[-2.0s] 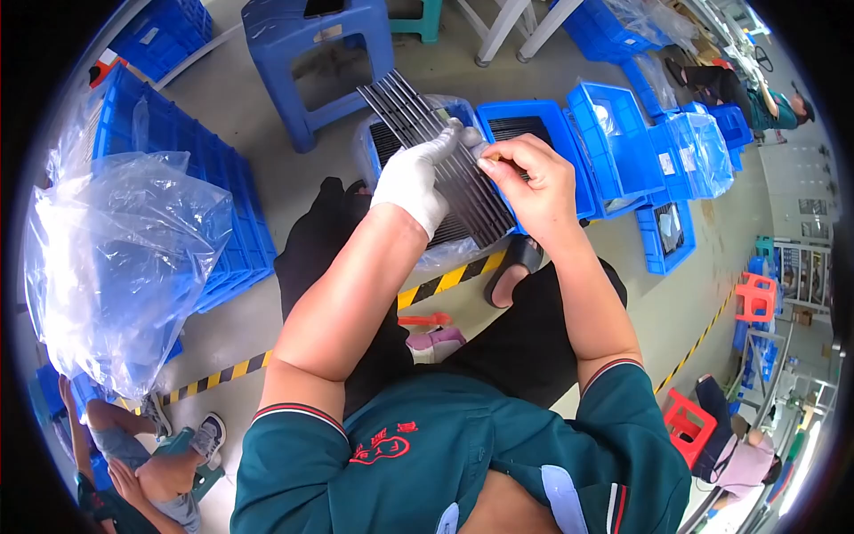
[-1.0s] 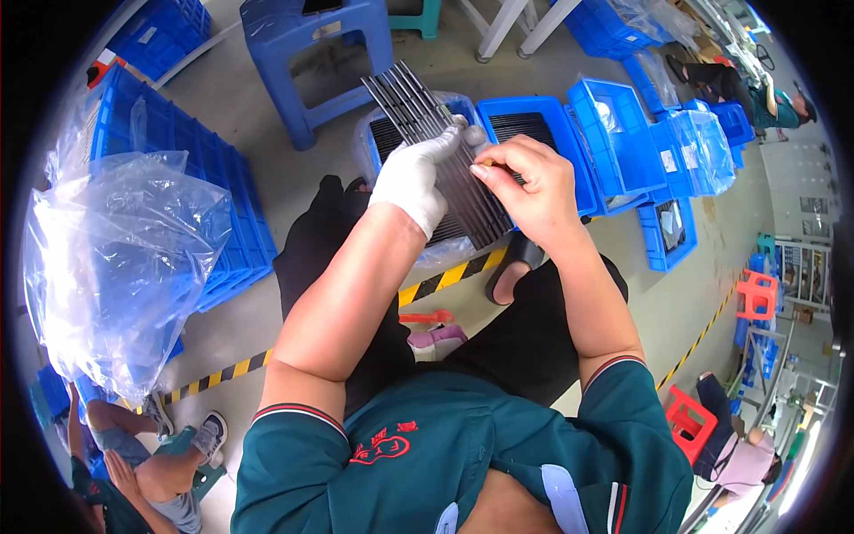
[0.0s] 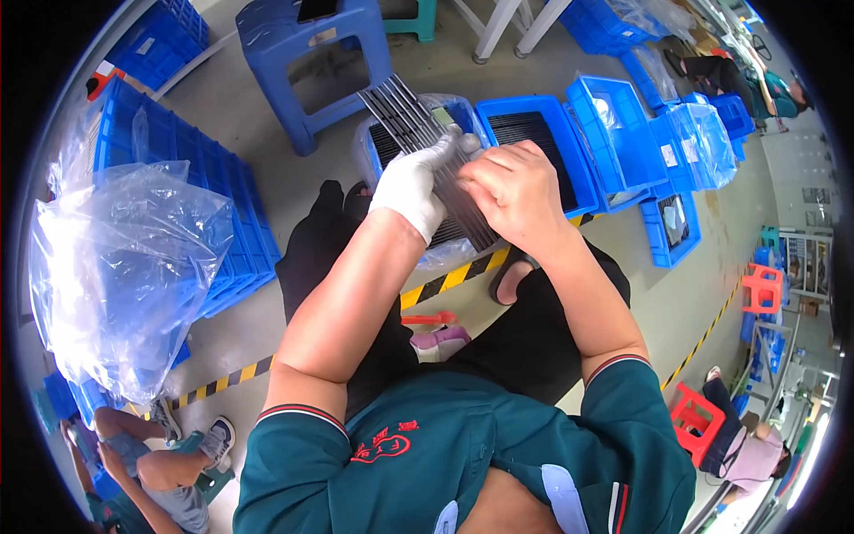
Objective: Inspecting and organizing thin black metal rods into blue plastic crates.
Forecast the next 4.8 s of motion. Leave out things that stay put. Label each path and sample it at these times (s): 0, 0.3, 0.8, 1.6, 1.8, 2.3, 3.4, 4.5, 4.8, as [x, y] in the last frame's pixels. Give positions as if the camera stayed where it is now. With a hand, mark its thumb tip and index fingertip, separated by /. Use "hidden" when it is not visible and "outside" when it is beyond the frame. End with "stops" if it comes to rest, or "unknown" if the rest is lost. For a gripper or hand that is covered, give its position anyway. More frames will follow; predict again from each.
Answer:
small screwdriver-like pick with yellow handle: [468, 179] [465, 174] [481, 162] [479, 157] [465, 176] [480, 158] [464, 169] [465, 168] [455, 182]
left hand: [445, 134]/[456, 131] [451, 130]/[454, 126] [462, 126]/[466, 123] [446, 126]/[459, 119] [443, 126]/[453, 124] [442, 122]/[459, 116] [446, 127]/[461, 121] [446, 129]/[459, 125] [451, 134]/[459, 127]
right hand: [468, 184]/[473, 180] [468, 177]/[473, 173] [474, 170]/[479, 166] [468, 169]/[473, 156] [465, 181]/[465, 175] [469, 170]/[471, 158] [460, 179]/[460, 167] [458, 180]/[457, 171] [455, 190]/[455, 181]

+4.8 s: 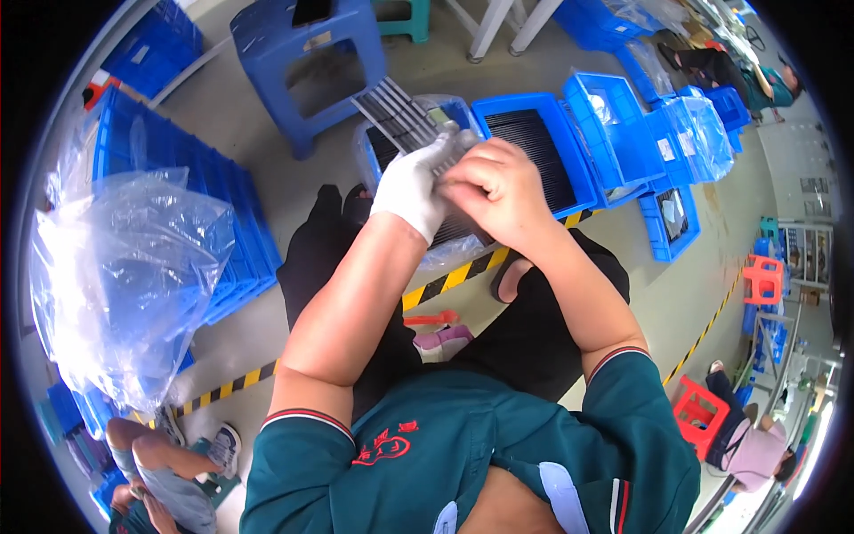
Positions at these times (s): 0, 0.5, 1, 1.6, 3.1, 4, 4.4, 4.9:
bundle of thin black rods: [432, 158] [456, 199] [501, 162] [504, 118] hidden hidden hidden hidden
small screwdriver-like pick with yellow handle: [451, 183] [527, 260] [620, 287] [641, 265] [642, 286] [625, 287] [623, 288] [606, 274]
left hand: [446, 135]/[453, 129] [471, 186]/[473, 186] [521, 165]/[516, 164] [503, 120]/[500, 118] [464, 167]/[464, 159] [428, 202]/[427, 194] [427, 198]/[423, 195] [466, 189]/[473, 184]
right hand: [452, 191]/[451, 182] [524, 262]/[531, 255] [607, 289]/[620, 274] [631, 266]/[635, 258] [623, 294]/[628, 279] [608, 297]/[613, 278] [607, 296]/[612, 279] [594, 276]/[602, 266]

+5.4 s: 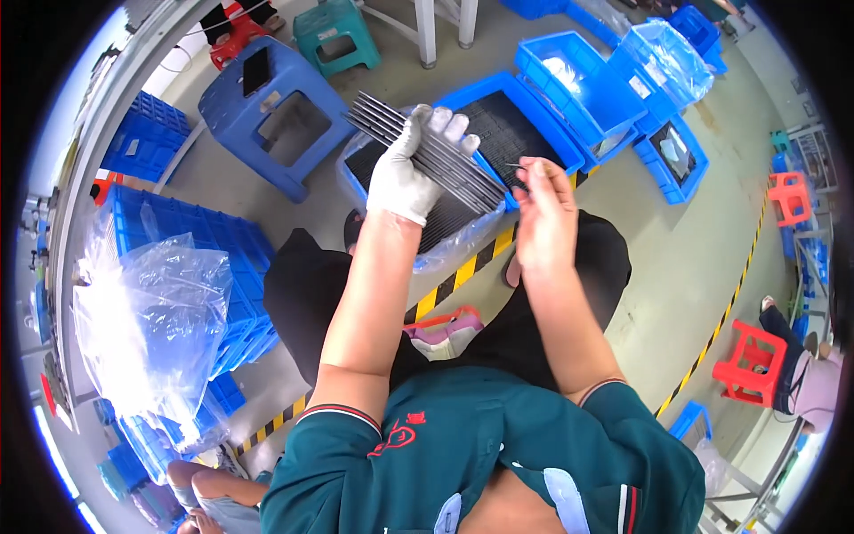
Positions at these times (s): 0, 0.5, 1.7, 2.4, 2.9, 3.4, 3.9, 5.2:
bundle of thin black rods: [427, 154] [397, 140] [448, 195] [453, 198] [441, 190] [443, 194] [440, 191] [417, 181]
small screwdriver-like pick with yellow handle: [528, 167] [497, 144] [421, 131] [425, 125] hidden hidden hidden [448, 128]
left hand: [410, 117]/[429, 115] [403, 120]/[413, 105] [465, 196]/[487, 187] [467, 200]/[491, 193] [457, 188]/[477, 180] [458, 190]/[476, 182] [454, 188]/[472, 180] [434, 176]/[448, 162]
right hand: [539, 167]/[535, 160] [491, 138]/[483, 128] [429, 142]/[432, 130] [422, 139]/[426, 122] [446, 118]/[443, 113] [433, 137]/[433, 129] [433, 133]/[431, 122] [445, 124]/[434, 121]

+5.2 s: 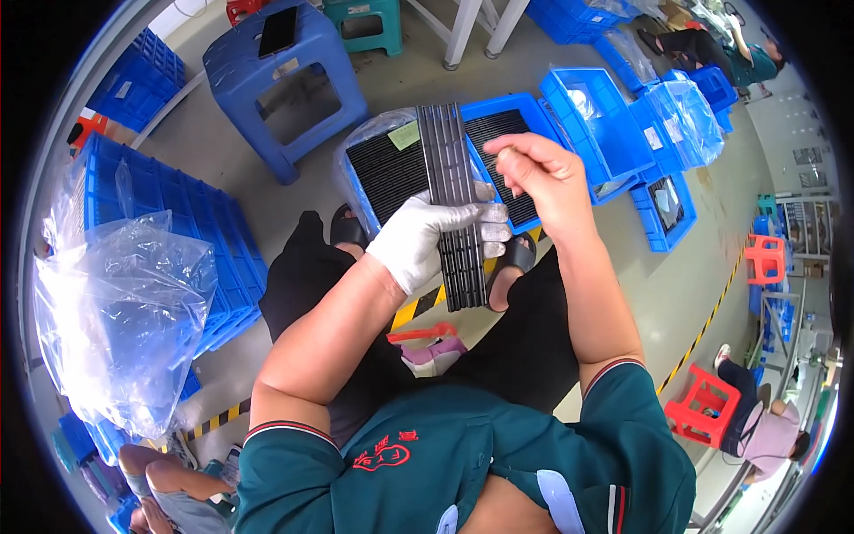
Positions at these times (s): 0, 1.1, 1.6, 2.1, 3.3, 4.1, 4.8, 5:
small screwdriver-like pick with yellow handle: [504, 158] [482, 162] [469, 167] [458, 179] [475, 164] [472, 160] [478, 161] [474, 155]
left hand: [477, 205]/[489, 190] [465, 198]/[474, 181] [463, 201]/[472, 180] [463, 203]/[469, 184] [469, 195]/[475, 183] [466, 195]/[478, 178] stops
right hand: [504, 153]/[490, 145] [472, 171]/[476, 161] [463, 172]/[467, 164] [457, 181]/[463, 172] [478, 162]/[484, 158] [464, 165]/[465, 159] [465, 168]/[472, 161] [464, 163]/[465, 156]

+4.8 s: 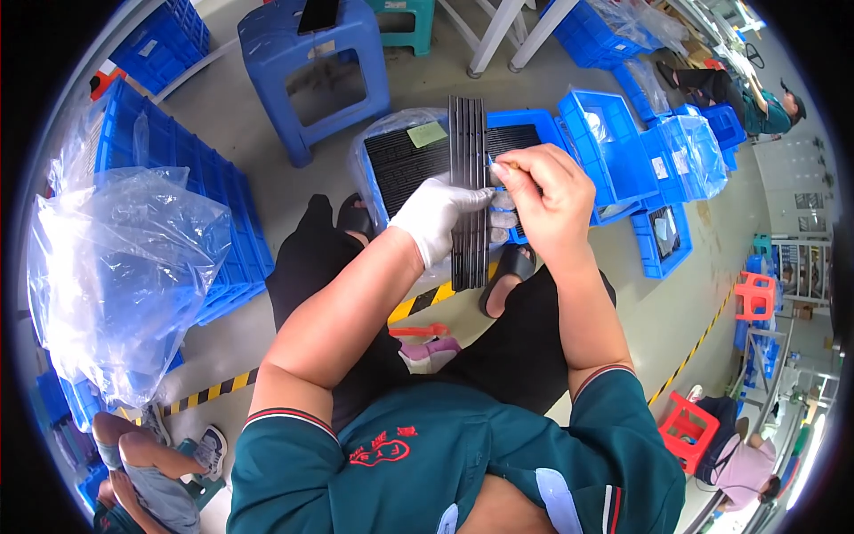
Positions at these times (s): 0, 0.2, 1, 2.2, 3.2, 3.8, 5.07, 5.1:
bundle of thin black rods: [468, 192] [470, 191] [474, 196] [477, 199] [475, 198] [440, 170] stops
small screwdriver-like pick with yellow handle: [510, 164] [505, 159] [491, 175] [480, 179] [481, 179] [507, 172] [486, 182] [483, 184]
left hand: [491, 194]/[500, 180] [491, 190]/[501, 176] [494, 199]/[506, 187] [492, 204]/[503, 189] [493, 201]/[503, 186] [450, 146]/[467, 148] stops
right hand: [496, 169]/[504, 164] [494, 164]/[496, 159] [489, 180]/[493, 172] [479, 185]/[485, 175] [478, 179]/[483, 172] [498, 174]/[503, 166] [475, 187]/[485, 183] [473, 188]/[483, 183]

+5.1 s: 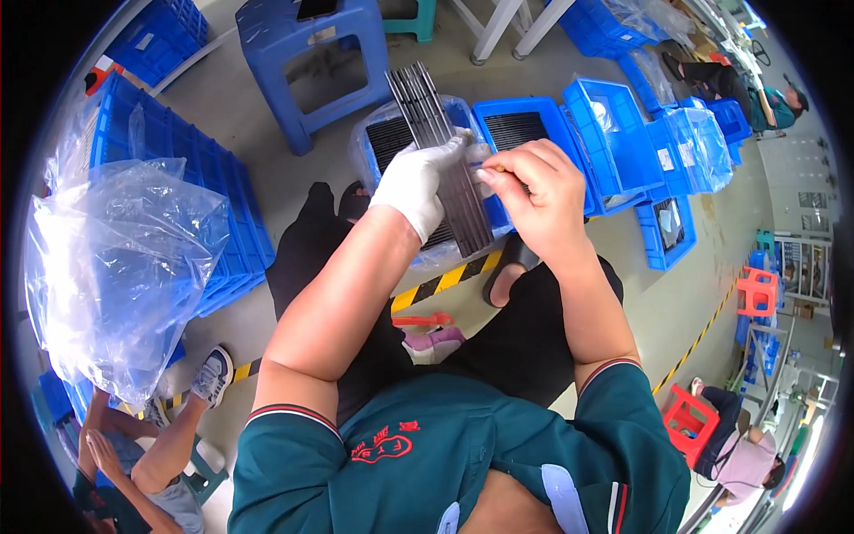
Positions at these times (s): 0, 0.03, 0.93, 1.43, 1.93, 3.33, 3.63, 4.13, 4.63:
small screwdriver-like pick with yellow handle: [494, 171] [490, 172] [483, 175] [468, 185] hidden [482, 169] [491, 160] [472, 178] [489, 162]
left hand: [457, 139]/[468, 137] [456, 138]/[468, 136] [456, 137]/[466, 138] [456, 138]/[467, 137] [454, 136]/[460, 134] [445, 125]/[460, 121] [448, 125]/[465, 122] stops
right hand: [482, 176]/[492, 171] [480, 177]/[490, 171] [477, 178]/[484, 173] [467, 188]/[471, 181] [469, 190]/[467, 180] [474, 175]/[476, 167] [482, 168]/[481, 158] [471, 182]/[473, 172] [479, 169]/[485, 162]

